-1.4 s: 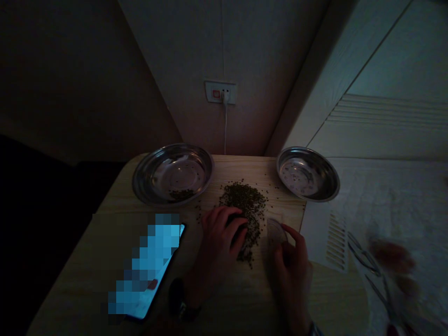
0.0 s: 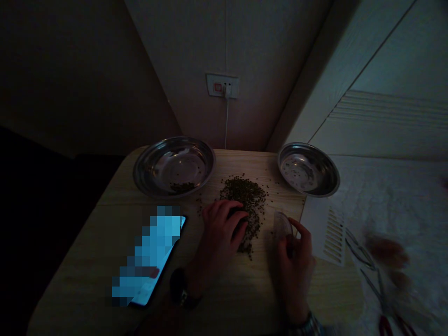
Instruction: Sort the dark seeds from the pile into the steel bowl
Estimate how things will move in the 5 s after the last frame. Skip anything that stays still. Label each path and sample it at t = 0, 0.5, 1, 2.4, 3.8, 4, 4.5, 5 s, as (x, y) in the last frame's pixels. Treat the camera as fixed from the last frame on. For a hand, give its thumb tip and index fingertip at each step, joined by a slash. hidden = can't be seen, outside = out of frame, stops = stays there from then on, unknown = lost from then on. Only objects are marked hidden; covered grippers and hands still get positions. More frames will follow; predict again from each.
small translucent plastic scraper: (281, 225) (277, 223) (273, 223) (272, 222) (275, 219) (274, 219) (279, 220) (284, 221)
right hand: (282, 235)/(289, 221) (277, 235)/(283, 219) (274, 236)/(279, 218) (274, 235)/(279, 217) (276, 232)/(282, 215) (278, 232)/(282, 214) (281, 231)/(287, 215) (286, 232)/(295, 217)

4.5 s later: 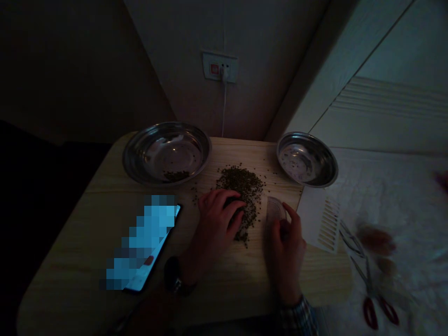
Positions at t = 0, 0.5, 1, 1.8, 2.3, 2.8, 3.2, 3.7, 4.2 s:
small translucent plastic scraper: (276, 210) (281, 211) (279, 210) (271, 211) (268, 212) (266, 212) (265, 212) (269, 213) (265, 215)
left hand: (239, 211)/(246, 206) (237, 210)/(244, 203) (236, 209)/(243, 198) (228, 204)/(231, 193) (228, 205)/(232, 195) (227, 205)/(233, 202) (242, 214)/(248, 201) (243, 217)/(249, 207) (239, 212)/(245, 208)
right hand: (277, 221)/(284, 205) (282, 222)/(292, 208) (280, 219)/(287, 206) (271, 222)/(277, 205) (269, 223)/(275, 206) (268, 223)/(275, 206) (267, 223)/(273, 206) (273, 224)/(278, 207) (268, 227)/(270, 209)

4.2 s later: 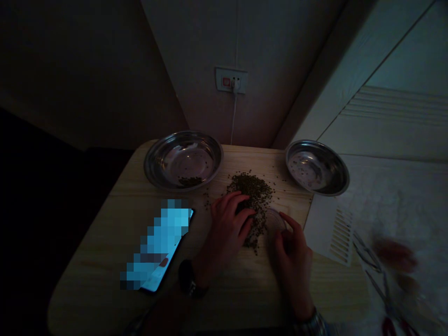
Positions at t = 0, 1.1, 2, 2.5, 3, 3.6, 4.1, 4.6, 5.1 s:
small translucent plastic scraper: (275, 221) (279, 222) (280, 222) (278, 224) (279, 224) (282, 224) stops
left hand: (249, 218)/(255, 214) (258, 225)/(262, 220) (263, 231)/(268, 217) (261, 229)/(265, 216) (263, 231)/(266, 216) (264, 235)/(267, 217) (265, 239)/(272, 221) (265, 234)/(268, 223) (267, 239)/(271, 226)
right hand: (278, 233)/(280, 216) (284, 232)/(288, 216) (284, 234)/(289, 218) (281, 235)/(284, 219) (282, 234)/(285, 218) (287, 235)/(290, 220) (289, 234)/(292, 220) (290, 237)/(293, 221) (285, 237)/(289, 221)

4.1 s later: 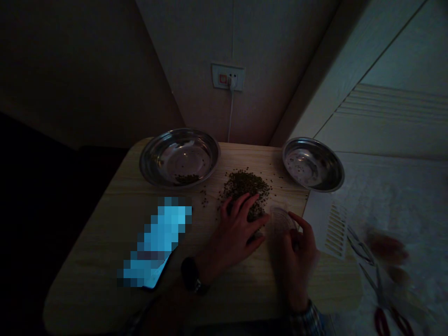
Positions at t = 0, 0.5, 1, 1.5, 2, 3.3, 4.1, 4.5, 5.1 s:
small translucent plastic scraper: (281, 220) (281, 221) (279, 222) (277, 228) (280, 226) (288, 224) (282, 226) (282, 226) (274, 230)
left hand: (262, 235)/(269, 217) (262, 230)/(265, 219) (264, 235)/(268, 222) (262, 229)/(265, 218) (261, 229)/(264, 217) (264, 238)/(274, 224) (261, 228)/(265, 221) (256, 223)/(263, 217) (242, 210)/(251, 204)
right hand: (286, 230)/(289, 216) (287, 232)/(289, 217) (282, 233)/(285, 217) (280, 238)/(282, 222) (285, 236)/(286, 221) (292, 235)/(294, 221) (283, 236)/(288, 221) (282, 238)/(287, 223) (278, 244)/(279, 226)

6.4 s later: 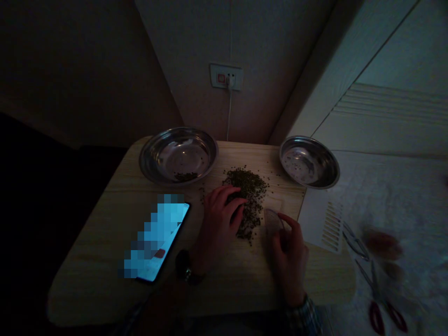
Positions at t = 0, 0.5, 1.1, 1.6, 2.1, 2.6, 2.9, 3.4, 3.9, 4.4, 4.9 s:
small translucent plastic scraper: (274, 221) (272, 222) (273, 222) (272, 221) (277, 220) (274, 219) (283, 219) (275, 221) (271, 225) stops
right hand: (276, 233)/(278, 217) (275, 232)/(278, 217) (276, 233)/(278, 217) (275, 233)/(277, 217) (279, 231)/(283, 216) (275, 230)/(279, 214) (283, 228)/(290, 214) (278, 234)/(281, 217) (275, 237)/(275, 220) (275, 237)/(276, 222) (272, 240)/(272, 223)

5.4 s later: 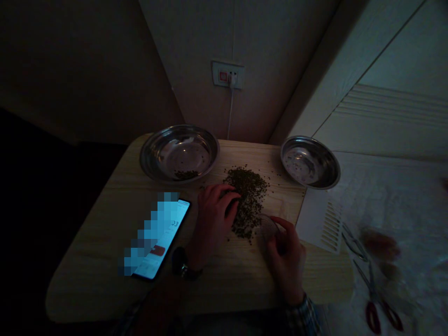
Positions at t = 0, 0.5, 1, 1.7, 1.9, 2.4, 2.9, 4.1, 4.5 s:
small translucent plastic scraper: (270, 226) (273, 225) (275, 224) (271, 225) (275, 224) (278, 224) (278, 224) (287, 223) (285, 223)
right hand: (272, 239)/(271, 221) (275, 237)/(277, 220) (279, 236)/(280, 220) (274, 236)/(275, 220) (277, 236)/(278, 220) (281, 235)/(283, 220) (280, 236)/(283, 220) (289, 232)/(293, 219) (285, 230)/(290, 218)

